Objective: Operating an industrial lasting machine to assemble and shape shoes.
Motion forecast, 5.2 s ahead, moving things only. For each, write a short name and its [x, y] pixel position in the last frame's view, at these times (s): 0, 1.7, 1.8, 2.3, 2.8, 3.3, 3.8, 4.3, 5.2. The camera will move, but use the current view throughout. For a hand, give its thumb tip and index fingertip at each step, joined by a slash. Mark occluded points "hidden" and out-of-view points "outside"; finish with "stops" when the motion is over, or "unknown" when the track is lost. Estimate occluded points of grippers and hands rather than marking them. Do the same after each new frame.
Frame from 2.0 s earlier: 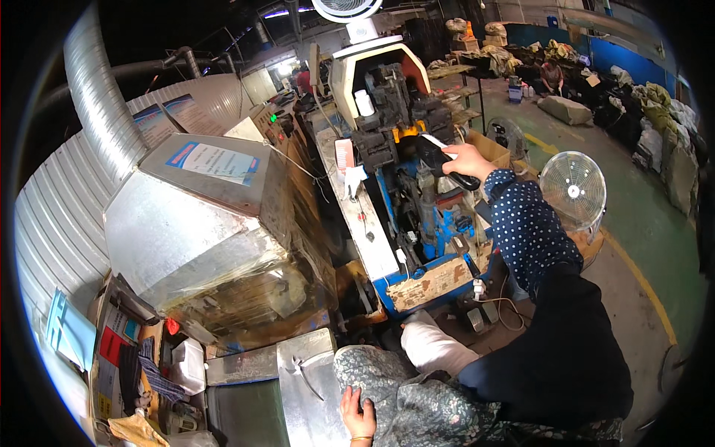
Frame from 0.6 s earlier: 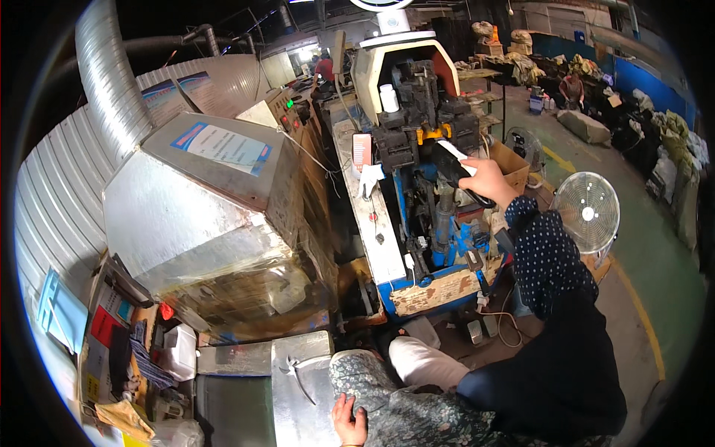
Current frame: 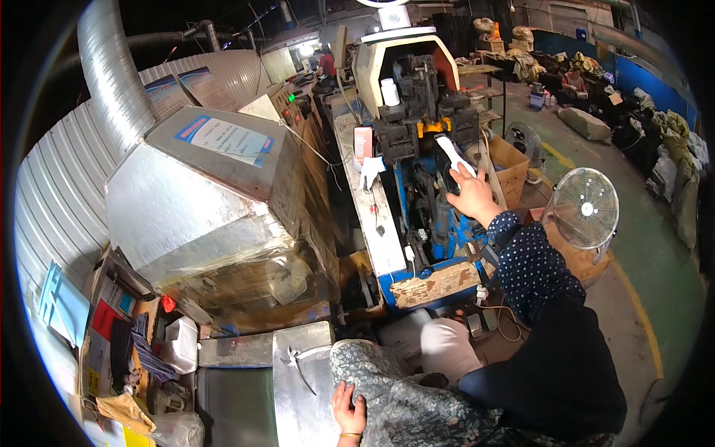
black leather shoe on a green last: [456, 162] [443, 148] stops
black leather shoe on a green last: hidden [296, 420] [321, 399] [379, 398] [378, 399] [381, 398] [363, 403] [365, 398] [313, 408]
left hand: [362, 399]/[354, 389] outside/[299, 440] [298, 427]/[327, 414] [343, 373]/[348, 363] [347, 382]/[339, 373] [355, 372]/[344, 368] [334, 387]/[336, 396] [310, 380]/[337, 391] [327, 429]/[300, 411]
right hand: [451, 198]/[453, 172] [318, 382]/[296, 351] [321, 390]/[298, 356] [355, 393]/[344, 374] [374, 370]/[371, 377] [369, 380]/[368, 371] [360, 397]/[366, 377] [355, 354]/[354, 363] [364, 291]/[363, 288]

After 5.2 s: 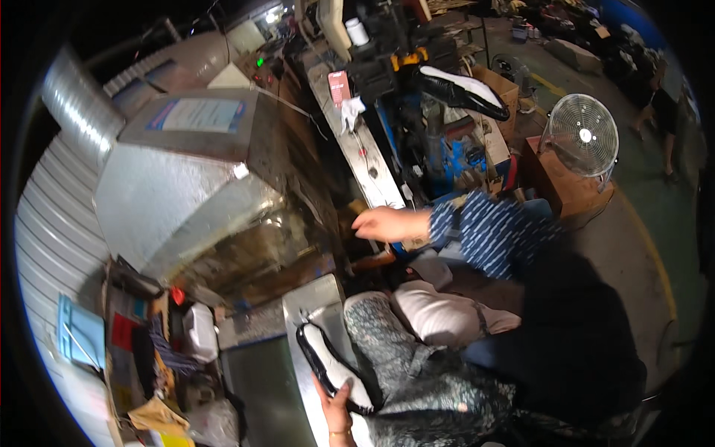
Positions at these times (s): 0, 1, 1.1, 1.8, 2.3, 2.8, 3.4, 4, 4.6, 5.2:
black leather shoe on a green last: [464, 93] [347, 293] [337, 318] [315, 305] [266, 282] stops
black leather shoe on a green last: [332, 367] [312, 376] [312, 376] [322, 375] [321, 369] [402, 116] [422, 92] [414, 87] [413, 76] [418, 78]
left hand: [348, 387]/[319, 373] [326, 334]/[326, 311] [309, 335]/[321, 310] [334, 393]/[316, 391] [312, 366]/[300, 366] [382, 368]/[373, 357] [299, 395]/[311, 377] outside [276, 400]/[257, 406] [278, 423]/[256, 429]
right hand: [361, 232]/[360, 230] [398, 319]/[384, 244] [392, 346]/[369, 271] [313, 304]/[302, 292] [337, 372]/[325, 346] [435, 144]/[424, 109] [431, 122]/[421, 94] [419, 102]/[409, 77] [413, 82]/[406, 59] [417, 80]/[410, 56]

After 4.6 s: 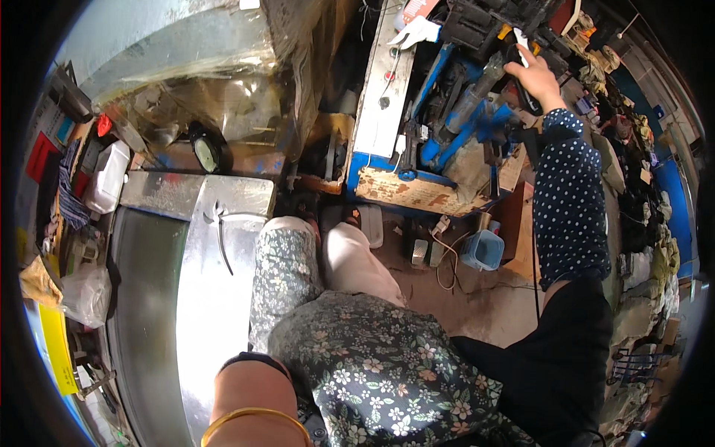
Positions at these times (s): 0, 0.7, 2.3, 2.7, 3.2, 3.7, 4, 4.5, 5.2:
black leather shoe on a green last: [523, 65] [524, 70] [519, 61] [537, 92] [306, 215] [327, 335] [332, 264] [215, 150] [218, 140]
right hand: [510, 67]/[519, 44] [513, 68]/[524, 45] [509, 69]/[519, 47] [523, 126]/[535, 89] [336, 304]/[380, 250] [368, 300]/[347, 290] [381, 268]/[385, 231] [222, 175]/[217, 143] [238, 297]/[230, 289]

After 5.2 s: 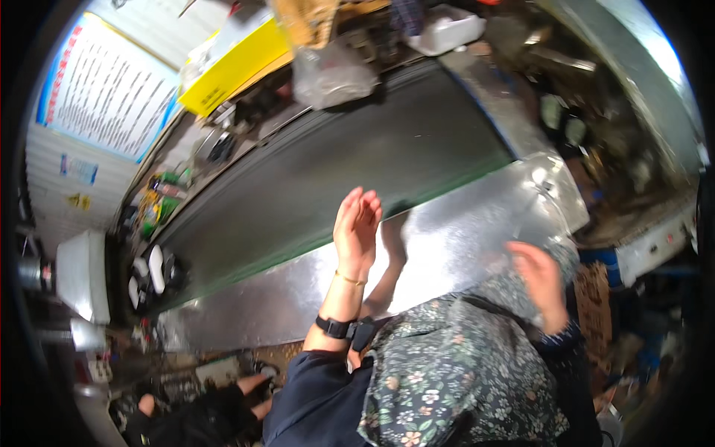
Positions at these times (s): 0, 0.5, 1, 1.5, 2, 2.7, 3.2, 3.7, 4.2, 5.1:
black leather shoe on a green last: hidden hidden hidden hidden hidden hidden hidden [237, 256] [231, 250] [577, 397]
left hand: [353, 202]/[360, 191] [541, 219]/[560, 207] [563, 274]/[562, 275] [496, 333]/[503, 332] [498, 314]/[499, 312] [525, 357]/[527, 357] [533, 324]/[538, 319] [361, 251]/[351, 235] [238, 236]/[250, 256] [547, 326]/[568, 256]
right hand: [517, 262]/[514, 247] [440, 327]/[447, 291] [576, 365]/[586, 352] [597, 366]/[605, 363] [586, 361]/[591, 362] [586, 365]/[584, 365] [567, 363]/[580, 357] [596, 332]/[599, 327] [606, 353]/[610, 345] [570, 300]/[588, 286]

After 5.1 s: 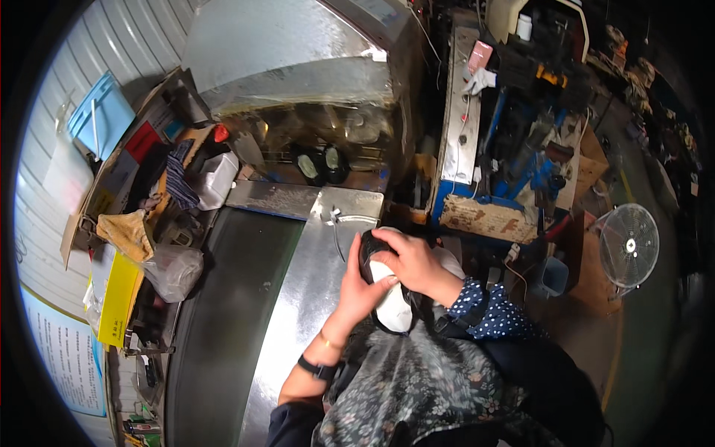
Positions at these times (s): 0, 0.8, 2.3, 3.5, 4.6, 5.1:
black leather shoe on a green last: [388, 285] [399, 271] [382, 293] [432, 242] [558, 112] [556, 100]
left hand: [395, 281]/[357, 237] [388, 251]/[378, 234] [344, 242]/[357, 268] [435, 299]/[447, 277] [391, 308]/[394, 300] [393, 306]/[395, 298]
right hand: [375, 254]/[378, 234] [413, 268]/[408, 266] [404, 229]/[393, 251] [458, 255]/[439, 256] [543, 136]/[549, 114] [544, 119]/[548, 98]

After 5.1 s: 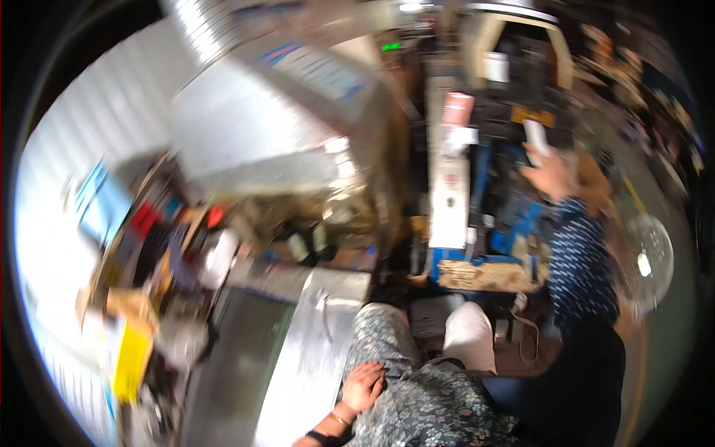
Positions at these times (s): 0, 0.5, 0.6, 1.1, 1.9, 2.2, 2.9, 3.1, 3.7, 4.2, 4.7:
black leather shoe on a green last: [537, 145] [535, 141] [535, 140] [532, 135] [550, 127] [544, 133] [545, 140] [543, 146] [487, 202] [377, 399] [368, 258]
left hand: [382, 381]/[384, 373] [388, 380]/[390, 371] [381, 378]/[383, 369] [396, 374]/[406, 363] [404, 337]/[412, 328] [404, 339]/[410, 331] [387, 351]/[394, 344] [390, 356]/[396, 350] [393, 324]/[396, 311] [394, 393]/[388, 366] [300, 380]/[293, 370]
right hand: [527, 171]/[529, 144] [527, 138]/[517, 120] [503, 182]/[494, 169] [427, 361]/[423, 360] [526, 148]/[531, 138] [536, 146]/[538, 119] [532, 151]/[541, 128] [535, 174]/[544, 145] [483, 263]/[511, 219] [414, 408]/[398, 378] [368, 266]/[369, 249]

